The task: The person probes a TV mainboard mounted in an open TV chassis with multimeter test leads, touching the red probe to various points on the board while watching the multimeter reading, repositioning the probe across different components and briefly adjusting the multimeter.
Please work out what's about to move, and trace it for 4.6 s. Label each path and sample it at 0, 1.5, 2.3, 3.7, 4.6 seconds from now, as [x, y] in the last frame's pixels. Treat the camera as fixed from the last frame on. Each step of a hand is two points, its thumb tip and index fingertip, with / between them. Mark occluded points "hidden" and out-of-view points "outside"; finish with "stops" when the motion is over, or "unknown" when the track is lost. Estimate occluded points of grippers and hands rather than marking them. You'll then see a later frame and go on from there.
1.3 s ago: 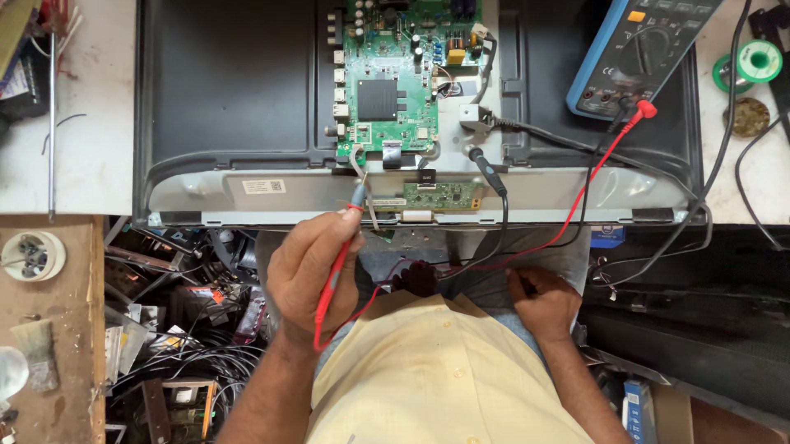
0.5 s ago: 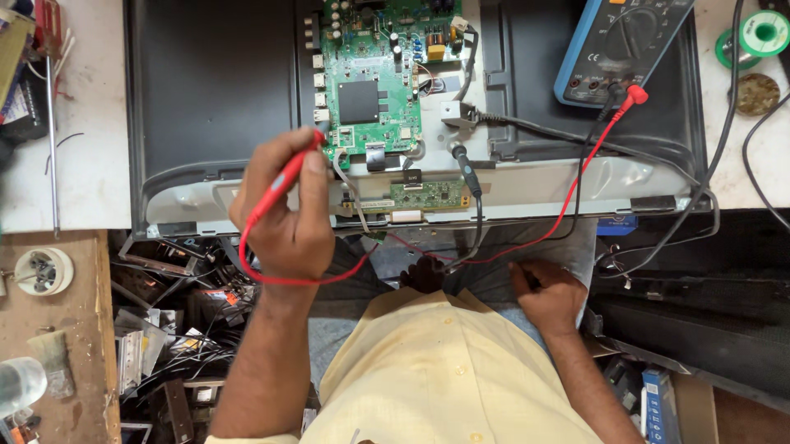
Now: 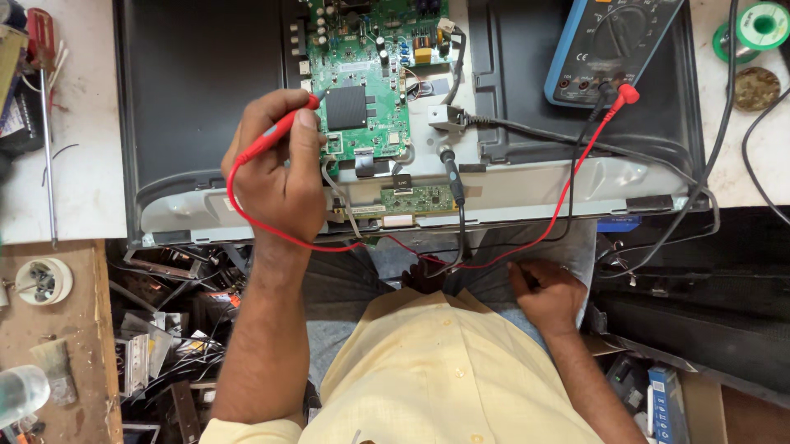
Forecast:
red multimeter probe: [280, 127] [286, 101] [288, 101] [339, 80] [345, 78]
left hand: [304, 112]/[302, 97] [309, 86]/[314, 81] [309, 87]/[313, 82] [363, 74]/[368, 66] [369, 74]/[374, 69]

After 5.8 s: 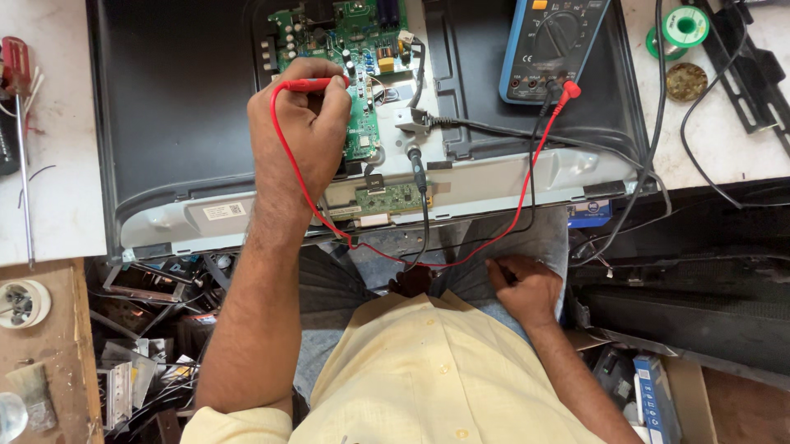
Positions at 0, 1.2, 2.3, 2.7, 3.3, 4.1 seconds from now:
red multimeter probe: [315, 84] [312, 84] [318, 82] [318, 82] [316, 84] [321, 254]
left hand: [336, 80]/[342, 78] [333, 77]/[336, 69] [337, 76]/[338, 69] [338, 75]/[341, 72] [338, 68]/[335, 57] [339, 250]/[332, 224]
right hand: [490, 263]/[498, 262] [489, 260]/[496, 261] [490, 260]/[497, 261] [490, 260]/[499, 261] [490, 259]/[498, 260] [502, 257]/[521, 279]

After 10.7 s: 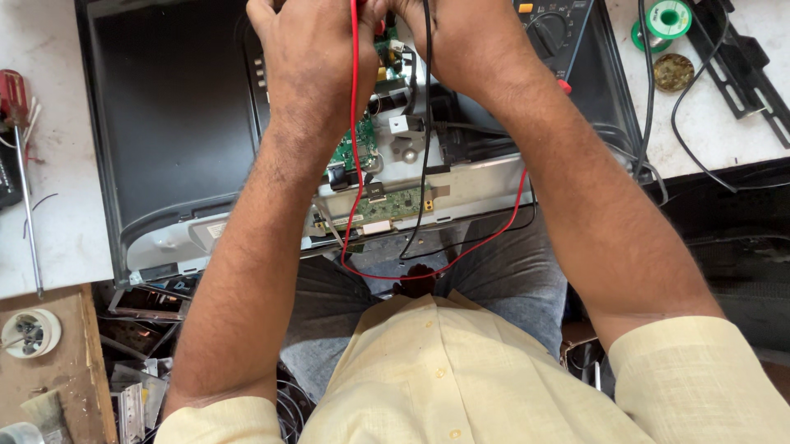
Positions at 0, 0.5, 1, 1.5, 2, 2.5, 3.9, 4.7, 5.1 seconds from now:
red multimeter probe: hidden [362, 0] [315, 6] [465, 276] [506, 285] [485, 279] [397, 296] [333, 300] [325, 293]
black multimeter probe: [426, 10] [423, 4] [460, 153] [498, 305] [499, 335] [491, 300] [500, 327] [554, 227] [503, 146]
right hand: [391, 2]/[378, 13] outside/[379, 2] [485, 29]/[485, 7] [490, 315]/[497, 290] [510, 329]/[512, 325] [489, 348]/[473, 339] [506, 342]/[485, 323] [502, 204]/[506, 186] [457, 150]/[461, 132]

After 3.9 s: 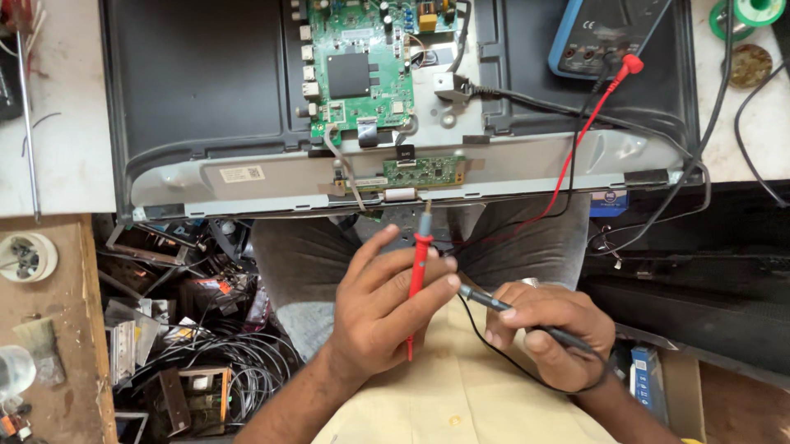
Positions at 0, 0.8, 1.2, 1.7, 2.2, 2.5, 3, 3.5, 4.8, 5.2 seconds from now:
red multimeter probe: [418, 271] [353, 267] [343, 258] [345, 263] [347, 266] [349, 265] [289, 182] [309, 85] [322, 88] [323, 91]
black multimeter probe: [525, 318] [602, 219] [558, 123] [551, 116] [515, 107] [481, 135] stops
left hand: [438, 299]/[450, 279] [370, 312]/[359, 255] [362, 272]/[341, 241] [370, 268]/[348, 242] [369, 267]/[352, 243] [370, 261]/[347, 243] [318, 156]/[302, 134] [354, 84]/[352, 78] [359, 87]/[363, 82] [361, 90]/[362, 89]
right hand: [528, 335]/[509, 312] [547, 189]/[555, 169] [505, 122]/[511, 104] [504, 119]/[507, 114] [465, 114]/[470, 102] [454, 136]/[456, 104] [523, 266]/[531, 257] [504, 259]/[516, 237] stops

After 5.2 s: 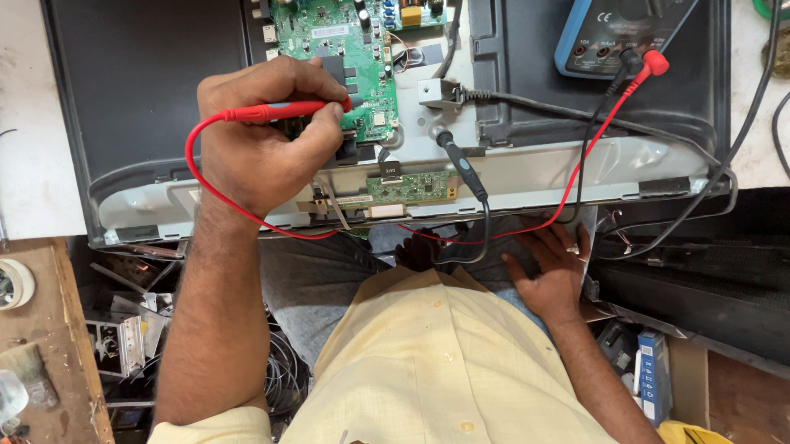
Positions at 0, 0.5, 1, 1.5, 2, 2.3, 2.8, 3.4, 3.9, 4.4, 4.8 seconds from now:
red multimeter probe: [286, 111] [289, 115] [287, 114] [240, 134] [253, 138] [238, 132] [241, 133] [237, 129] [219, 133] [249, 135] [238, 108]
left hand: [332, 106]/[333, 104] [329, 107]/[335, 102] [329, 108]/[335, 107] [289, 115]/[290, 113] [298, 129]/[299, 133] [285, 126]/[286, 129] [286, 126]/[288, 129] [284, 119]/[285, 115] [267, 124]/[268, 124] [288, 124]/[296, 116] [295, 102]/[287, 91]

